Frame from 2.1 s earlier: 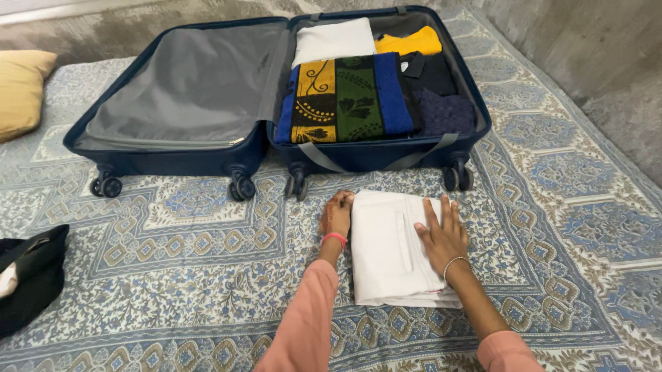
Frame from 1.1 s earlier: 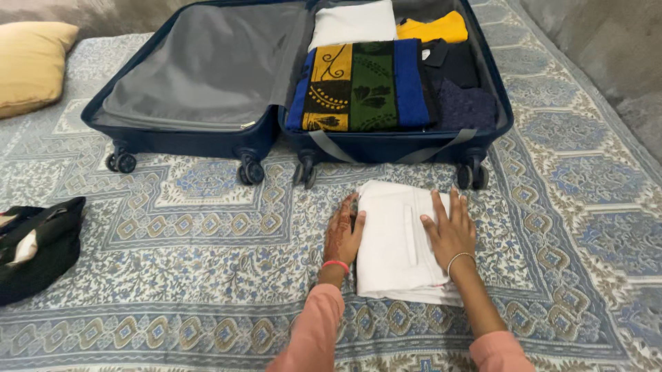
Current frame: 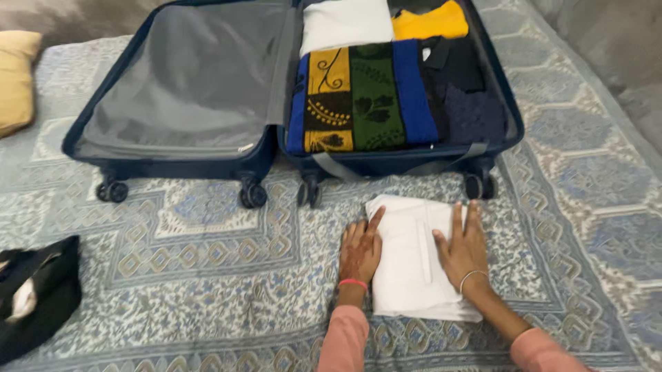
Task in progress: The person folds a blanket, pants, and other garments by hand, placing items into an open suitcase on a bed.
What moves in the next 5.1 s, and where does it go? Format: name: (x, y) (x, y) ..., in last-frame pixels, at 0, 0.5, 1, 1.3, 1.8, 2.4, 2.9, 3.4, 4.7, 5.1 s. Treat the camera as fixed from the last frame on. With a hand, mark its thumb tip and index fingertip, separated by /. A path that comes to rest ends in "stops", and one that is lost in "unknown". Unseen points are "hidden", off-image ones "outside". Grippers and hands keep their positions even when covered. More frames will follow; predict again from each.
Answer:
folded white pants: (422, 257) (432, 249) (441, 261) (470, 198) (474, 14) (426, 22) (436, 16) (422, 19) stops
left hand: (376, 230)/(382, 201) (400, 226)/(374, 219) (409, 225)/(384, 214) (438, 134)/(416, 138) outside/(394, 38) (398, 27)/(388, 3) (397, 23)/(394, 2) outside (415, 36)/(415, 12) (443, 68)/(451, 25)
right hand: (435, 229)/(463, 200) (472, 220)/(499, 218) (482, 235)/(479, 241) (540, 178)/(510, 189) outside/(511, 2) (437, 30)/(443, 36) (448, 23)/(454, 25) (469, 8)/(469, 19) (433, 38)/(450, 20) (446, 80)/(451, 49)

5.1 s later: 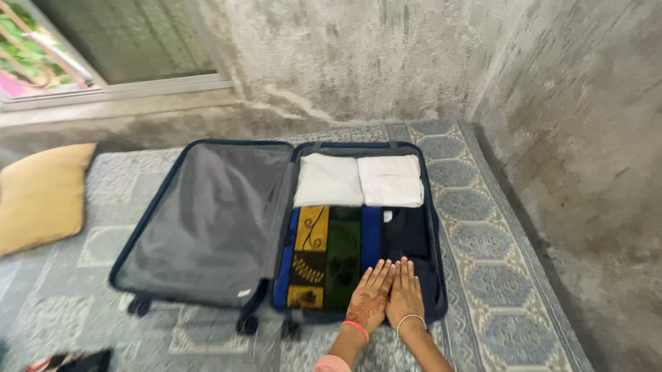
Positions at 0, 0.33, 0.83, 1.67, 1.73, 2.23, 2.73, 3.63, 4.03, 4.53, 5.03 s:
square-patterned dark and beige cloth: (72, 363) (72, 363) (72, 363) (72, 363) (72, 363) outside outside outside outside outside outside
left hand: (385, 292)/(392, 264) (343, 367)/(350, 334) outside outside outside outside outside outside outside outside outside
right hand: (392, 288)/(399, 262) (358, 354)/(361, 319) outside outside outside outside outside outside outside outside outside

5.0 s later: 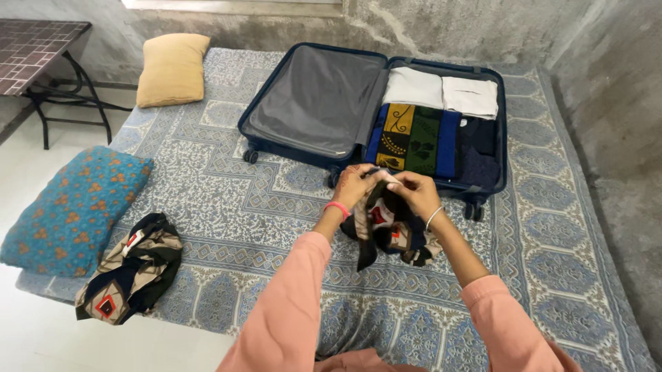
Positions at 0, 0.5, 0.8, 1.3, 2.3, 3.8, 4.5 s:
square-patterned dark and beige cloth: (388, 222) (351, 197) (352, 205) (330, 186) (305, 191) (305, 213) (317, 190)
left hand: (384, 176)/(380, 174) (286, 130)/(282, 129) (347, 171)/(349, 154) (294, 132)/(291, 127) (287, 150)/(287, 144) (263, 243)/(265, 239) (307, 174)/(312, 168)
right hand: (392, 187)/(392, 183) (402, 189)/(403, 191) (353, 164)/(356, 166) (381, 190)/(389, 188) (394, 196)/(395, 193) (355, 206)/(353, 207) (349, 152)/(351, 146)

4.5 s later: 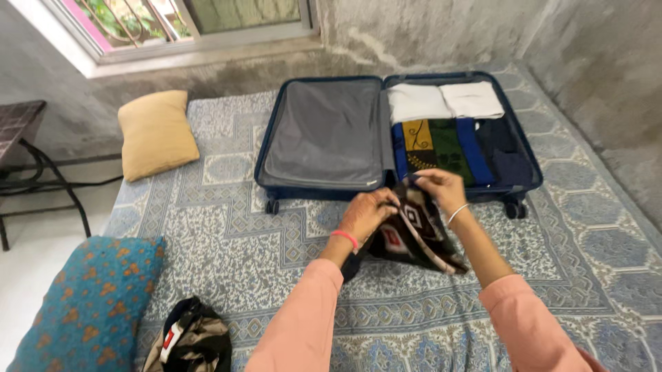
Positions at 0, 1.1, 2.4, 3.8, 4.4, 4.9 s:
square-patterned dark and beige cloth: (409, 229) (393, 218) outside (597, 265) (595, 258) (602, 251)
left hand: (393, 214)/(395, 206) (376, 165)/(369, 158) (633, 125)/(637, 120) (573, 258)/(564, 257) (636, 270)/(640, 257) (642, 269)/(653, 257)
right hand: (421, 179)/(421, 173) (437, 234)/(441, 224) outside (661, 279)/(655, 280) (635, 239)/(644, 230) (658, 230)/(652, 223)

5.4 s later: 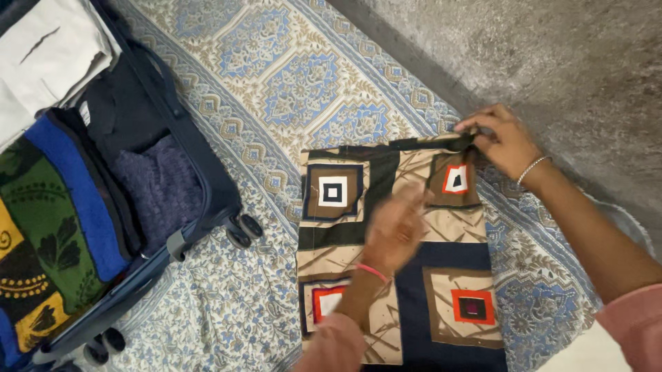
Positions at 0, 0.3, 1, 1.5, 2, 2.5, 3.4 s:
square-patterned dark and beige cloth: (397, 251) (398, 251) (393, 248) (390, 245) (426, 169) (394, 230) (425, 253)
left hand: (422, 215)/(422, 209) (336, 160)/(341, 151) (304, 196)/(286, 188) (310, 255)/(315, 257) (249, 183)/(264, 168) (313, 297)/(314, 288) (402, 295)/(379, 238)
right hand: (478, 140)/(464, 132) (475, 138)/(471, 130) (480, 201)/(487, 199) (471, 233)/(473, 239) (630, 141)/(585, 139) (484, 276)/(486, 270) (428, 232)/(412, 196)

